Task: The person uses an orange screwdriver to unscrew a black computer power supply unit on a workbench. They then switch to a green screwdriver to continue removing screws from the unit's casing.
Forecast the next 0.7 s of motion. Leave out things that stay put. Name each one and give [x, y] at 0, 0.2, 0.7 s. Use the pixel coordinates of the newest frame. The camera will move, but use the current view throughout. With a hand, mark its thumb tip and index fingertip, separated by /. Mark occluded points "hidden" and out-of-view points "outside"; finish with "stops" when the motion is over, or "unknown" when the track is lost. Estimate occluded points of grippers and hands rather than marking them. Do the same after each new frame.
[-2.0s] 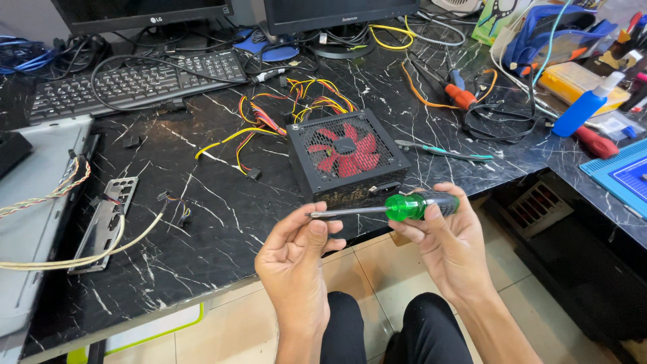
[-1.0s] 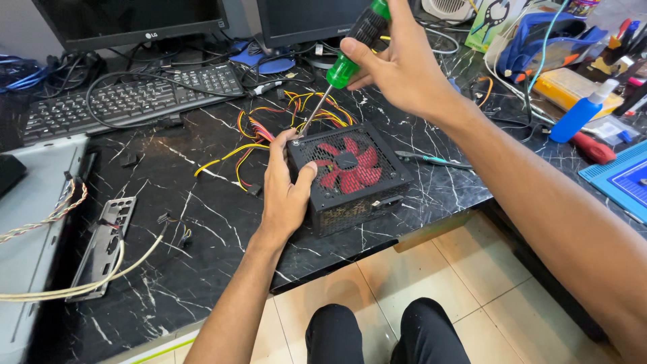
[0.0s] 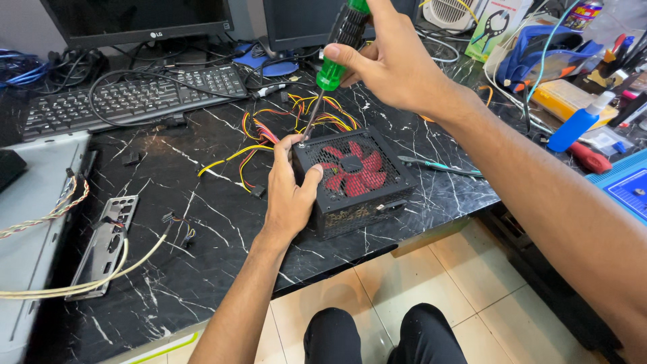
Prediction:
right hand: [326, 50]/outside [323, 53]/[343, 2] [320, 62]/[307, 10]

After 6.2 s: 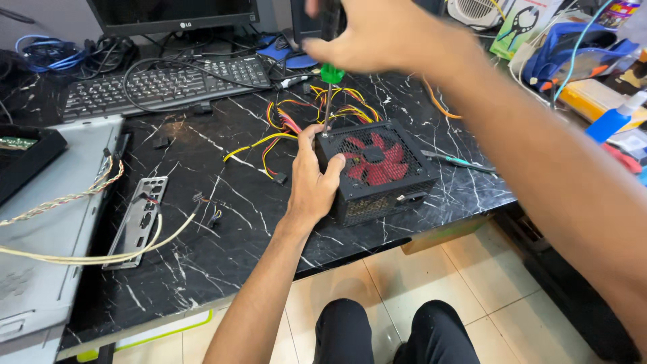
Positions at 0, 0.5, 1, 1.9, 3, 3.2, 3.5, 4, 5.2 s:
green and black screwdriver: [332, 71] [335, 68] [330, 72] [418, 150] [502, 214] [515, 231] [523, 243] [519, 241] [501, 237]
small silver screw: hidden hidden hidden hidden hidden [364, 202] [362, 211] [374, 226] [393, 235]
left hand: [338, 157]/[324, 128] [339, 156]/[324, 128] [338, 158]/[324, 129] [285, 196]/[284, 188] [346, 207]/[342, 204] [361, 208]/[357, 202] [363, 210]/[357, 206] [377, 226]/[373, 225] [389, 236]/[389, 233]
right hand: [313, 50]/[317, 19] [300, 42]/[331, 18] [300, 52]/[324, 18] [425, 149]/[472, 110] [538, 234]/[615, 216] [557, 251]/[627, 236] [569, 268]/[640, 244] [570, 260]/[618, 239] [540, 248]/[563, 229]

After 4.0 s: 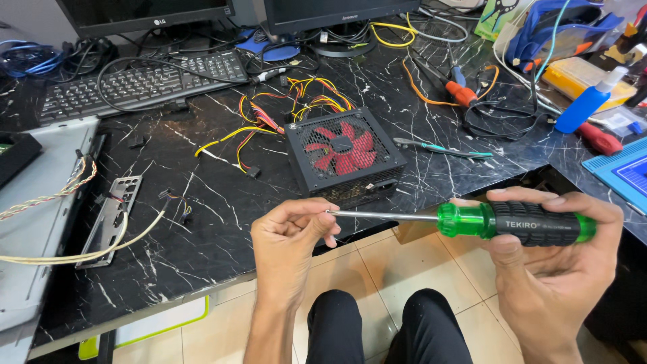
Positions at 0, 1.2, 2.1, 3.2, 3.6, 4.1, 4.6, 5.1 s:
green and black screwdriver: [461, 219] [456, 218] [445, 226] [442, 228] [447, 228] [458, 227] stops
small silver screw: [330, 212] [353, 221] [342, 219] [348, 220] [351, 225] [355, 225] stops
left hand: [332, 212]/[329, 211] [348, 222]/[350, 219] [338, 223]/[341, 212] [348, 223]/[348, 213] [353, 231]/[357, 219] [355, 233]/[361, 222] [356, 234]/[359, 219] [354, 233]/[363, 224]
right hand: [504, 236]/[554, 212] [492, 226]/[518, 207] [481, 236]/[502, 219] [475, 240]/[492, 222] [482, 238]/[493, 218] [495, 239]/[515, 222] [493, 240]/[507, 220] [495, 239]/[505, 222]

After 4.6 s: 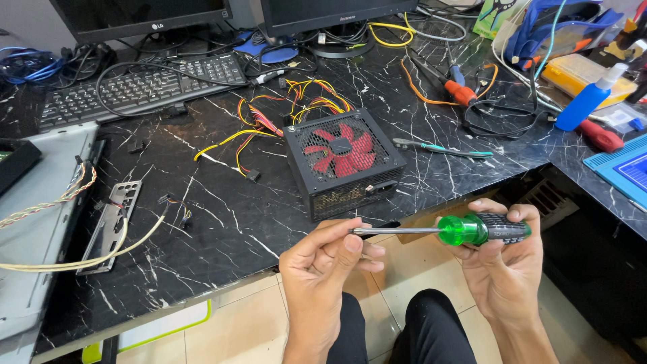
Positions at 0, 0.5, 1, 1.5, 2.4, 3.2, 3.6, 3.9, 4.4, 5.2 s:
green and black screwdriver: [455, 231] [456, 232] [451, 219] [396, 112] [374, 116] [355, 115] [334, 121] [318, 124] [313, 121] [324, 122]
small silver screw: [355, 232] [358, 234] [354, 217] [316, 175] [319, 185] [319, 185] [314, 188] stops
left hand: [357, 240]/[360, 224] [354, 239]/[363, 229] [365, 246]/[330, 186] [327, 191]/[307, 159] [322, 196]/[316, 183] [318, 196]/[320, 183] [317, 196]/[317, 185] stops
right hand: [496, 243]/[509, 222] [497, 242]/[508, 223] [488, 228]/[501, 211] [414, 76]/[436, 46] [376, 80]/[395, 44] [349, 82]/[362, 25] [318, 97]/[322, 40] [305, 116]/[299, 54] [306, 112]/[295, 50] [326, 115]/[315, 50]

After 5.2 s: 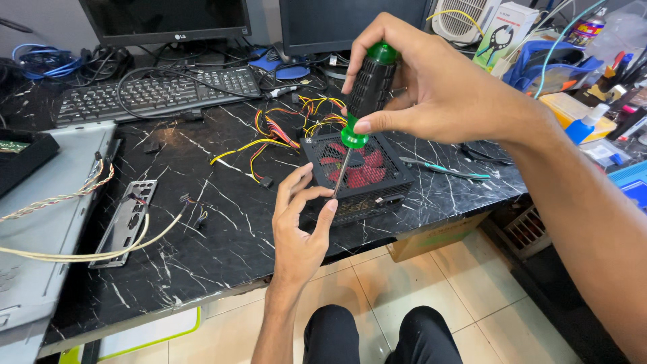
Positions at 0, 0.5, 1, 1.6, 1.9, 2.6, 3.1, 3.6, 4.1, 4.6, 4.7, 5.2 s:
green and black screwdriver: [355, 133] [365, 131] [380, 135] [447, 155] [449, 159] [440, 160] [445, 160] [416, 155] [369, 131] [353, 129] stops
left hand: [331, 202]/[332, 194] [331, 201]/[331, 193] [327, 196]/[329, 190] [325, 193]/[331, 194] [326, 194]/[332, 194] [321, 195]/[329, 193] [327, 197]/[332, 195] [320, 193]/[324, 186] [319, 194]/[323, 176] [313, 200]/[319, 179] [314, 199]/[321, 180] [334, 203]/[325, 181]
right hand: [357, 128]/[355, 71] [367, 124]/[374, 71] [391, 128]/[409, 77] [471, 159]/[534, 120] [476, 167]/[536, 129] [467, 170]/[527, 134] [476, 168]/[532, 131] [438, 167]/[494, 119] [369, 127]/[384, 67] [350, 121]/[353, 66] [351, 123]/[354, 67] [360, 115]/[342, 70]

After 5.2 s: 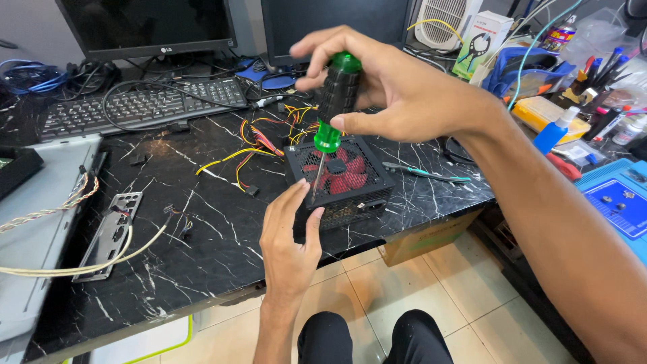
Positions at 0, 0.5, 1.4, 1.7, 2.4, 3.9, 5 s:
left hand: [317, 208]/[308, 187] [315, 208]/[311, 197] [314, 209]/[311, 200] [314, 209]/[312, 200] [314, 208]/[311, 199] [313, 209]/[310, 200] [281, 184]/[295, 164]
right hand: [333, 123]/[313, 82] [309, 128]/[285, 87] [271, 125]/[318, 101] [313, 138]/[296, 104] [325, 137]/[286, 100] [274, 116]/[320, 106] [280, 118]/[318, 88]

